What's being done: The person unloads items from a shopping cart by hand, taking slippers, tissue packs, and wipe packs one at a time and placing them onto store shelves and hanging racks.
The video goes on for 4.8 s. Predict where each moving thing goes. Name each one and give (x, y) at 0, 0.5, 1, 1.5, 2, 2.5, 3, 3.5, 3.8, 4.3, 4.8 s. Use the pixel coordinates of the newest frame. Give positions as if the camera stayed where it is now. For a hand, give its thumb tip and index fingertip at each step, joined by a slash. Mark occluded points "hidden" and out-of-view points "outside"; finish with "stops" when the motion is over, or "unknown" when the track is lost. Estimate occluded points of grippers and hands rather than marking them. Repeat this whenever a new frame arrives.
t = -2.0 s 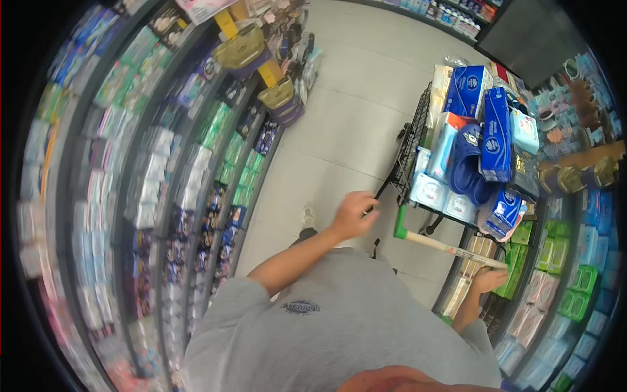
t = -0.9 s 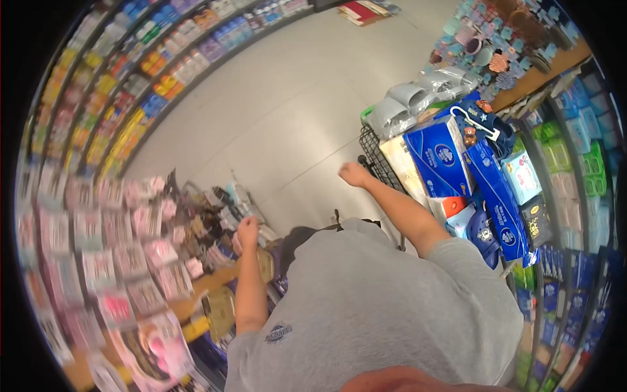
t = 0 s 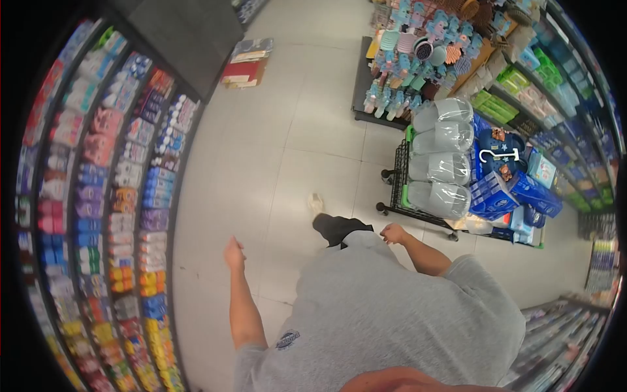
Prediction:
navy clogs with bear charms and white hanger: (501, 154) (501, 154) (501, 154) (501, 154) (501, 154) (501, 154) (505, 153) (502, 155) (499, 150) (496, 144) (497, 135)
left hand: (231, 236)/(243, 249) (225, 188)/(229, 198) (259, 95)/(256, 102) (375, 65)/(368, 68) (498, 121)/(496, 121) (539, 157)/(539, 150) (512, 143)/(510, 132) (509, 143)/(507, 137) (509, 136)/(504, 131) (506, 126)/(503, 124) (496, 116)/(503, 115)
right hand: (381, 234)/(382, 236) (335, 151)/(340, 158) (350, 95)/(351, 98) (395, 144)/(395, 148) (504, 169)/(507, 176) (540, 175)/(553, 185) (509, 161)/(518, 165) (511, 161)/(515, 164) (509, 155)/(511, 159) (511, 146)/(511, 149) (510, 137)/(510, 141)

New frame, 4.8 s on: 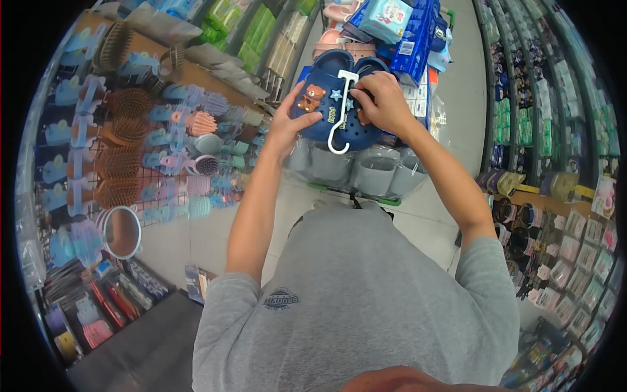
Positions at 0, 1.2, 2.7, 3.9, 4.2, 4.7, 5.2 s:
navy clogs with bear charms and white hanger: (338, 100) (330, 106) (319, 51) (224, 281) (186, 284) (156, 262) (130, 236)
left hand: (319, 116)/(306, 85) (320, 130)/(305, 103) (328, 134)/(293, 79) (188, 305)/(189, 257) (161, 302)/(167, 271) (148, 282)/(133, 253) (120, 251)/(114, 224)
right hand: (355, 95)/(359, 93) (341, 134)/(326, 124) (276, 97)/(279, 83) (167, 283)/(163, 281) (155, 297)/(154, 291) (133, 266)/(135, 261) (111, 236)/(113, 232)

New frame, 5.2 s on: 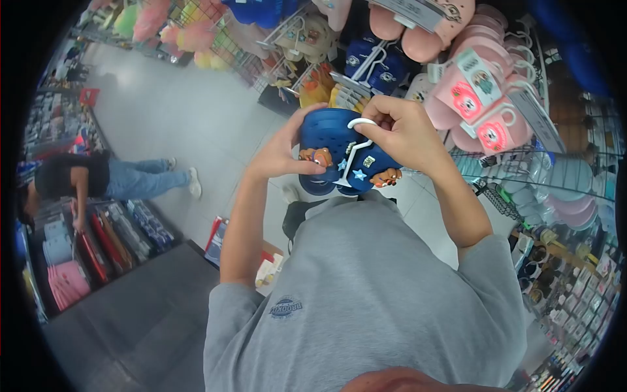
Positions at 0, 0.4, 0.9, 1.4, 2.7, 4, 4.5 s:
navy clogs with bear charms and white hanger: (343, 152) (279, 108) (277, 103) (319, 130) (287, 91) (284, 64) (288, 61)
left hand: (324, 173)/(324, 105) (244, 106)/(267, 66) (254, 87)/(274, 70) (306, 108)/(318, 103) (269, 79)/(279, 69) (264, 47)/(275, 42) (261, 53)/(266, 54)
right hand: (361, 127)/(370, 123) (271, 75)/(280, 74) (267, 78)/(274, 79) (331, 114)/(338, 115) (289, 67)/(293, 66) (287, 32)/(290, 30) (291, 34)/(297, 30)

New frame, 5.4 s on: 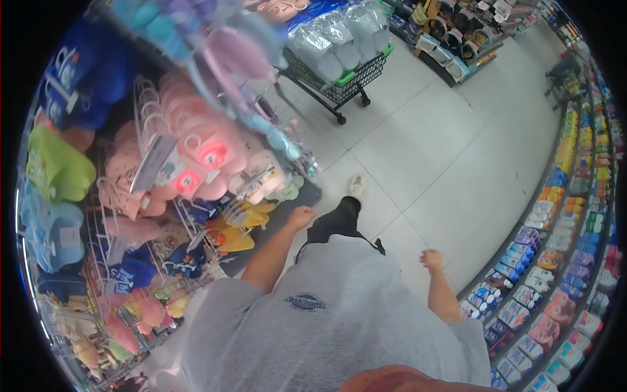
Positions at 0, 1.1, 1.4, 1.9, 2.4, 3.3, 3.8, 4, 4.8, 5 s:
left hand: (316, 213)/(313, 213) (348, 137)/(344, 143) (383, 94)/(383, 102) (409, 9)/(404, 8) outside outside outside outside outside outside
right hand: (424, 251)/(422, 252) (458, 116)/(457, 119) (455, 71)/(455, 74) (469, 74)/(470, 77) outside outside outside outside outside outside

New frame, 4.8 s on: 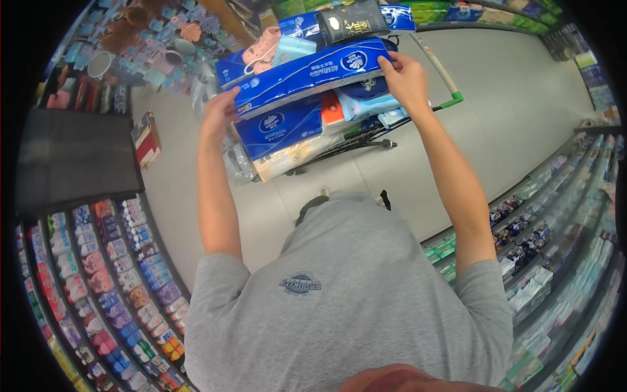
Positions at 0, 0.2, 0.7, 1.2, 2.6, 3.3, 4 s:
long blue Vinda tissue pack: (312, 76) (309, 81) (446, 106) (513, 99) outside outside outside
left hand: (235, 90)/(241, 93) (229, 96)/(237, 93) (421, 161)/(433, 122) (520, 124)/(517, 119) outside outside outside
right hand: (380, 59)/(389, 55) (384, 67)/(392, 62) (502, 100)/(522, 91) (527, 154)/(534, 143) (525, 3)/(521, 5) outside outside

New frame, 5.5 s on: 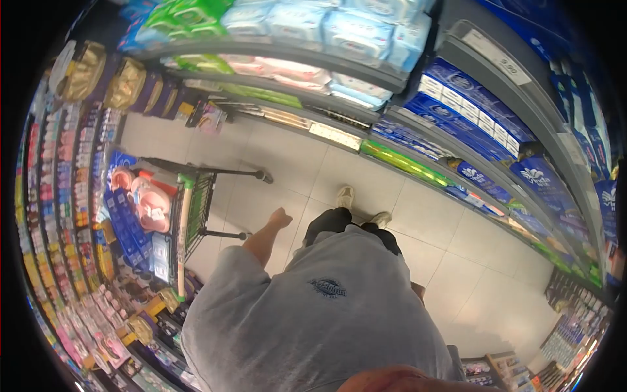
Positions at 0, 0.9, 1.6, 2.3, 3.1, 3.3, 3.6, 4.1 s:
left hand: (289, 218)/(283, 213) (231, 307)/(230, 310) (218, 320)/(217, 315) (195, 323)/(196, 324) (103, 264)/(112, 254) (102, 252)/(115, 244) (100, 247)/(113, 243) (98, 261)/(102, 253)
right hand: (410, 281)/(409, 282) (351, 299)/(351, 297) (285, 269)/(286, 267) (241, 296)/(241, 298) (93, 251)/(101, 239) (92, 244)/(103, 234) (93, 241)/(105, 232) (92, 266)/(97, 257)

